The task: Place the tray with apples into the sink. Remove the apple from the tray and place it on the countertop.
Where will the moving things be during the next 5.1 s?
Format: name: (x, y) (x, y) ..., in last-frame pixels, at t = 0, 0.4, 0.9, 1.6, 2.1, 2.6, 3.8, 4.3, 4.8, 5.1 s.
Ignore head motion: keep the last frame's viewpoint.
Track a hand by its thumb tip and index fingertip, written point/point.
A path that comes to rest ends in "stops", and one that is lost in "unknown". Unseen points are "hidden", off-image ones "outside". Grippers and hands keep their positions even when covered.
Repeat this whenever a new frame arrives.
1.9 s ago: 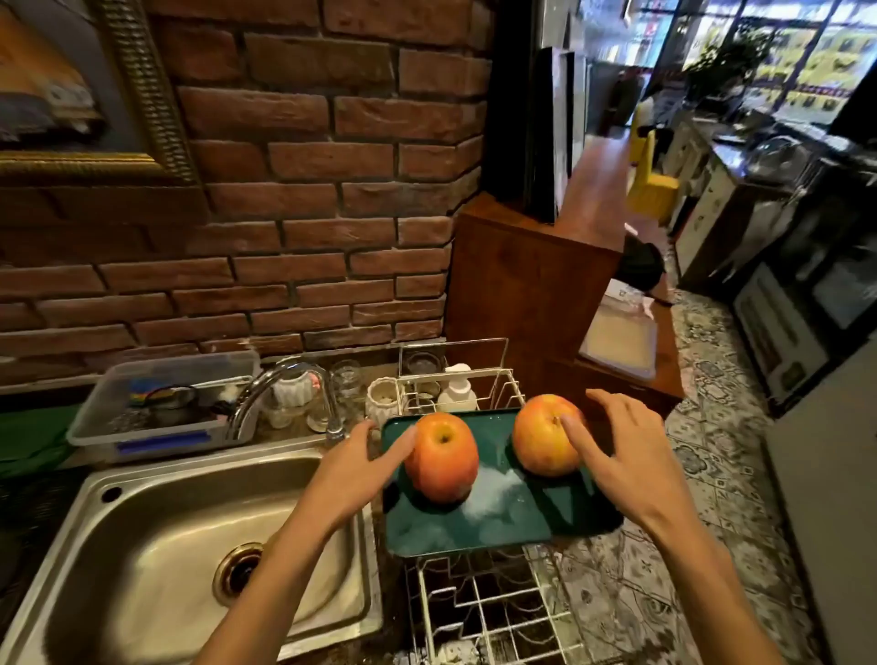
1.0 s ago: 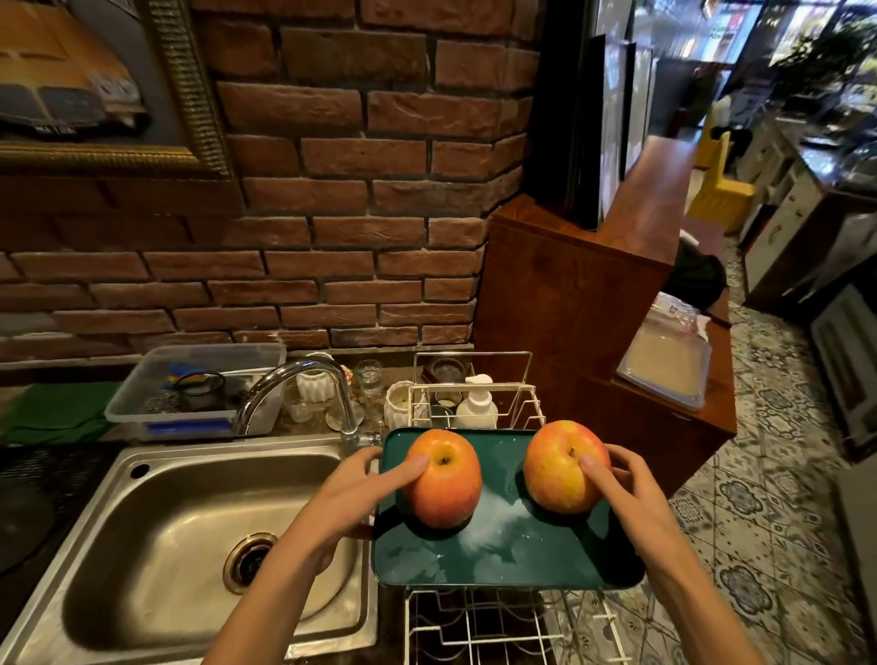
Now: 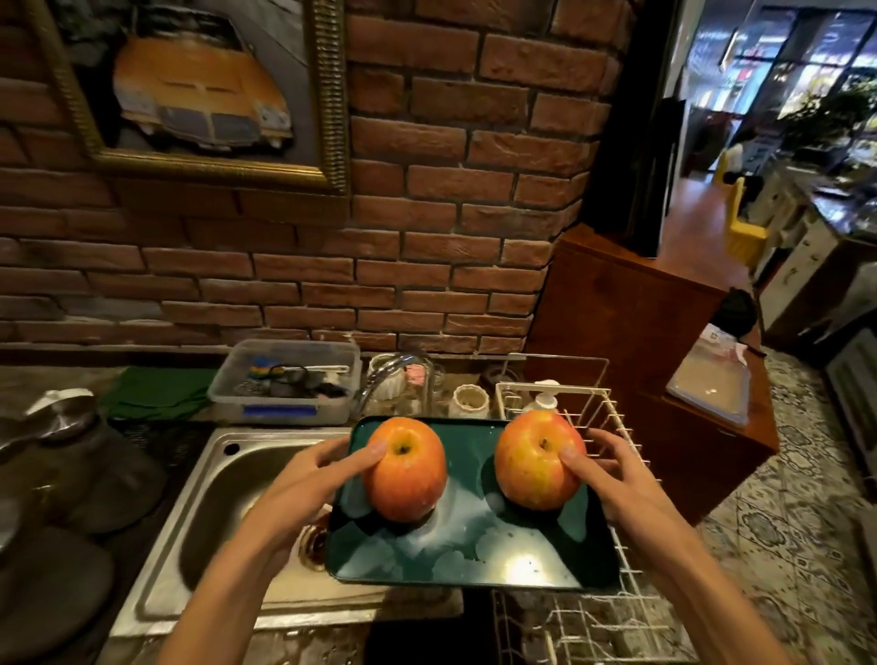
dark green tray: (473, 510) (315, 519) (290, 507) (320, 520) (321, 538) (322, 542) stops
red-orange apple: (404, 469) (251, 487) (239, 487) (280, 507) (286, 523) (287, 530) (288, 530) (287, 528) (270, 513) (241, 508)
red-yellow apple: (540, 459) (376, 468) (338, 468) (353, 492) (354, 512) (354, 516) (351, 517) (354, 517) (354, 511) (345, 507)
left hand: (383, 451)/(378, 441) (215, 469)/(234, 446) (214, 464)/(218, 463) (272, 497)/(259, 498) (276, 517)/(272, 504) (279, 530)/(274, 516) (296, 562)/(285, 504) (299, 551)/(291, 508) (283, 535)/(269, 490) (255, 531)/(238, 479)
right hand: (568, 454)/(576, 421) (401, 462)/(427, 433) (352, 470)/(381, 451) (359, 492)/(385, 477) (363, 519)/(389, 505) (365, 530)/(380, 509) (335, 547)/(360, 499) (341, 541)/(364, 497) (337, 538)/(365, 487) (322, 538)/(356, 478)

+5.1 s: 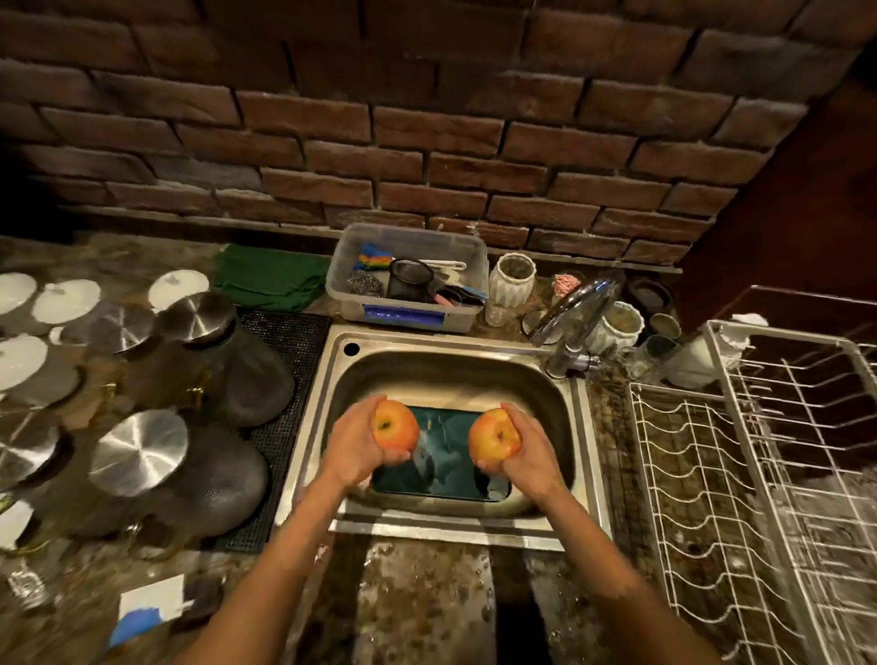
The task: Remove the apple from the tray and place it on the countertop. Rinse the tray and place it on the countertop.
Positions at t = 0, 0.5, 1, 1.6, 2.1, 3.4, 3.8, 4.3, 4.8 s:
red-orange apple: (392, 429) (329, 508) (278, 589) (268, 595) (264, 594) hidden hidden hidden (259, 577)
red-yellow apple: (496, 437) (457, 500) (377, 596) (364, 613) (371, 611) hidden hidden hidden (376, 572)
left hand: (413, 458)/(383, 396) (355, 551)/(310, 470) (305, 620)/(247, 551) (291, 630)/(240, 556) (292, 601)/(240, 545) (412, 444)/(395, 431) (406, 440)/(389, 428) (407, 444)/(388, 433) (401, 445)/(383, 438)
right hand: (476, 469)/(503, 406) (436, 551)/(456, 460) (351, 664)/(370, 553) outside/(351, 584) (353, 650)/(369, 558) (591, 366)/(600, 372) (594, 355)/(584, 362) (596, 356)/(585, 357) (580, 370)/(589, 373)

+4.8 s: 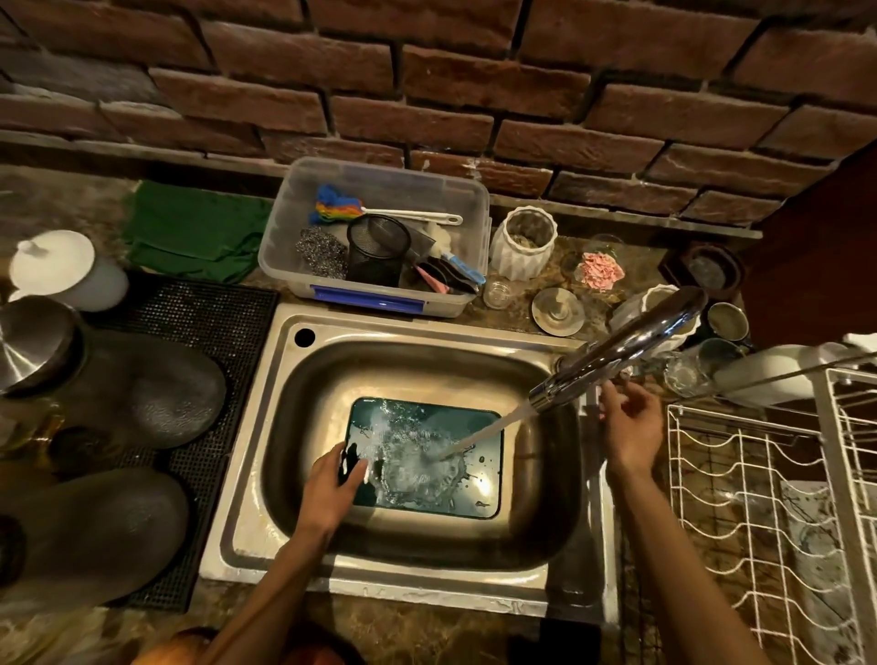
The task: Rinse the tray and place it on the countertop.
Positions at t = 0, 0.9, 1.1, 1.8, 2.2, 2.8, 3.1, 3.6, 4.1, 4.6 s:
dark green tray: (423, 457) (425, 461) (437, 458) (441, 487) (431, 464) (454, 475) (432, 481) (435, 464) (449, 474) (434, 464)
left hand: (365, 463)/(347, 447) (342, 466)/(349, 459) (349, 463)/(356, 453) (345, 469)/(340, 480) (343, 440)/(348, 433) (356, 482)/(366, 476) (338, 464)/(343, 466) (337, 466)/(346, 454) (352, 480)/(356, 481) (346, 442)/(351, 437)
right hand: (604, 385)/(615, 385) (509, 463)/(502, 459) (525, 453)/(514, 454) (538, 486)/(525, 495) (530, 481)/(517, 486) (550, 452)/(536, 453) (534, 489)/(517, 496) (536, 472)/(517, 465) (550, 459)/(533, 461) (533, 496)/(516, 487)

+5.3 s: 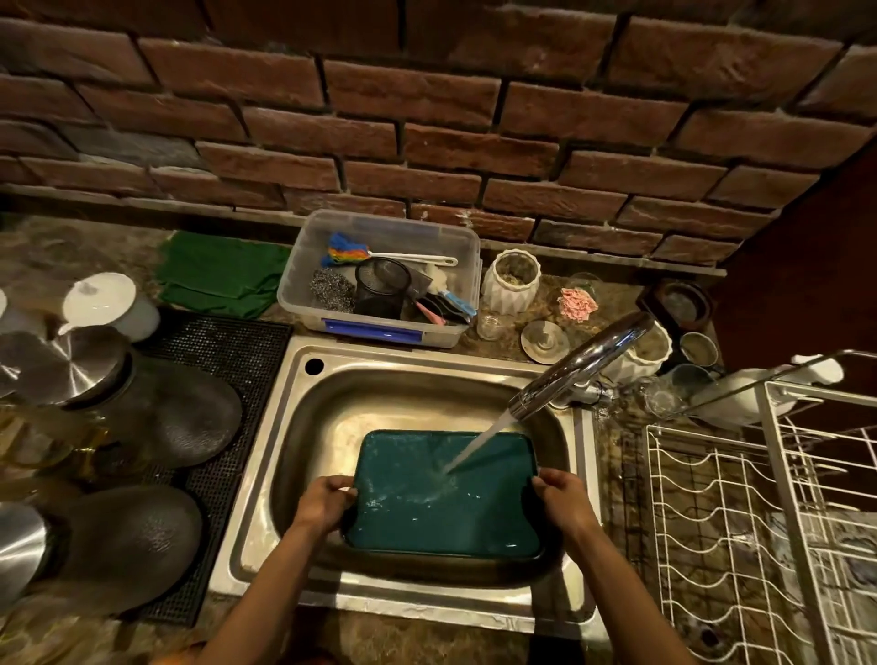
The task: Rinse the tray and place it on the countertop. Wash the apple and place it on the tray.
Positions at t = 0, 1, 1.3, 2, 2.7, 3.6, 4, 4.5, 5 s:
dark green tray: (444, 494) (453, 512) (456, 504) (476, 542) (501, 639) (494, 646) (496, 633) stops
red-yellow apple: (316, 662) (316, 662) (316, 662) (316, 662) (316, 662) (316, 662) (316, 662) outside (367, 607)
left hand: (351, 498)/(363, 492) (352, 521)/(352, 538) (348, 516)/(340, 530) (355, 602)/(346, 639) outside outside outside outside (338, 653)/(334, 606)
right hand: (536, 482)/(521, 477) (556, 525)/(548, 540) (568, 531)/(554, 537) (605, 610)/(580, 598) outside outside outside outside outside/(365, 618)

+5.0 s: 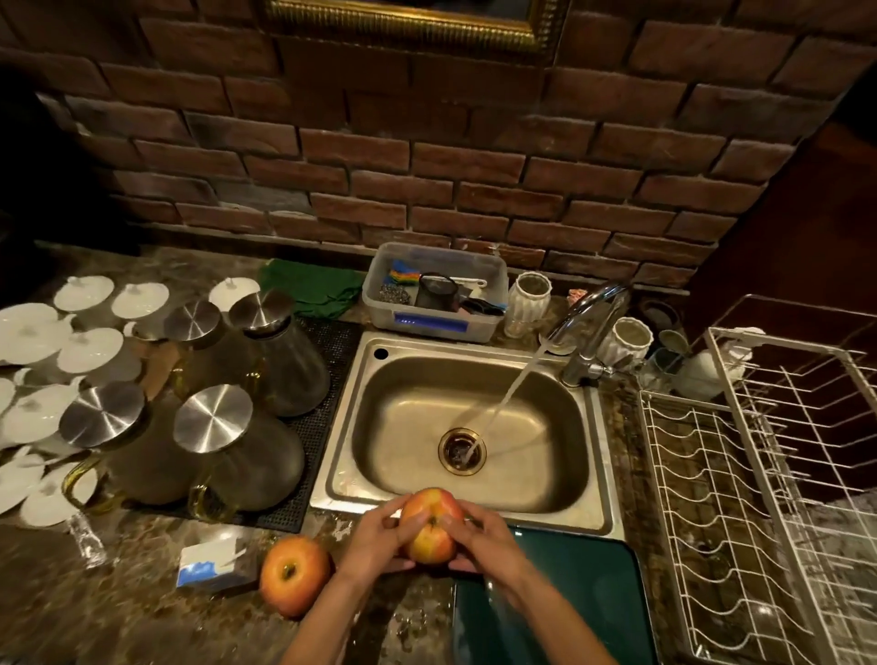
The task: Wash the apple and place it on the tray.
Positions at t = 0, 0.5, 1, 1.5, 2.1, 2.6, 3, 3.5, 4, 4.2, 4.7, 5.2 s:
red-yellow apple: (432, 525) (495, 430) (497, 429) (488, 444) (488, 432) (488, 441) (488, 442) (492, 442) (494, 439) (492, 443) (492, 447) (493, 452)
left hand: (428, 519)/(417, 499) (501, 406)/(492, 397) (502, 380)/(508, 392) (497, 391)/(501, 398) (484, 383)/(488, 384) (505, 394)/(501, 386) (493, 393)/(491, 392) (494, 393)/(492, 403) (505, 401)/(497, 385) (500, 399)/(499, 391) (492, 392)/(496, 409) (499, 404)/(503, 398)
right hand: (439, 519)/(443, 502) (515, 402)/(507, 396) (513, 403)/(513, 394) (501, 395)/(495, 395) (501, 415)/(505, 415) (508, 400)/(499, 410) (505, 397)/(499, 407) (497, 411)/(512, 394) (518, 398)/(493, 406) (507, 397)/(497, 407) (506, 405)/(505, 399) (506, 406)/(490, 421)

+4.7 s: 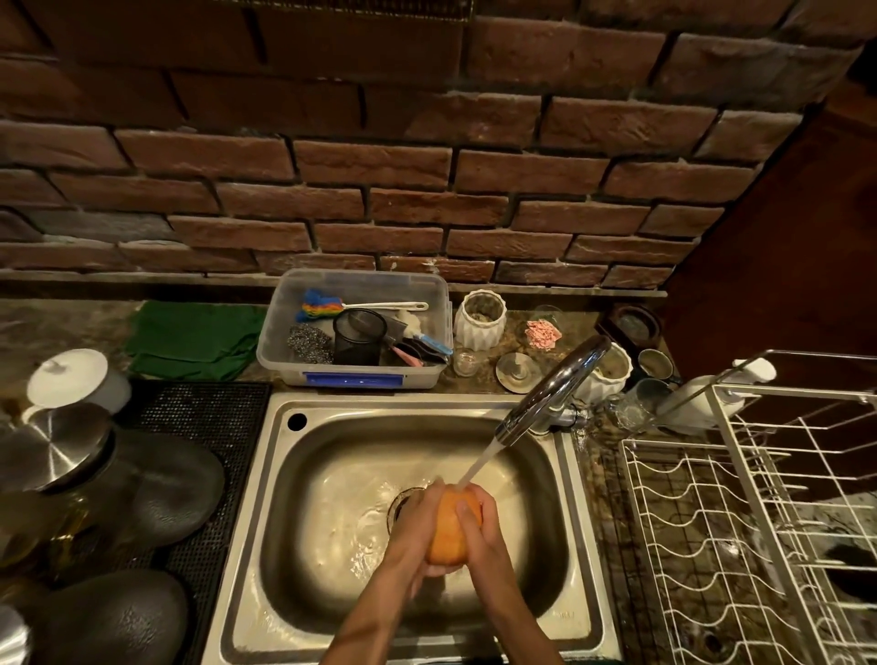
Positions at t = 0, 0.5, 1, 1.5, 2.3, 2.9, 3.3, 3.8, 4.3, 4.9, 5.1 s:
left hand: (439, 478)/(447, 493) (448, 497)/(454, 488) (436, 476)/(450, 483) (458, 500)/(459, 480) (432, 487)/(443, 488) (457, 498)/(457, 479) (446, 487)/(452, 502) (441, 475)/(450, 472) (436, 495)/(453, 500) (434, 493)/(443, 496) (430, 495)/(440, 498)
right hand: (458, 499)/(457, 485) (459, 493)/(441, 513) (453, 504)/(453, 482) (463, 488)/(434, 507) (451, 494)/(446, 482) (466, 483)/(438, 503) (447, 513)/(455, 490) (464, 482)/(442, 496) (460, 494)/(454, 500) (472, 489)/(447, 501) (489, 494)/(458, 509)

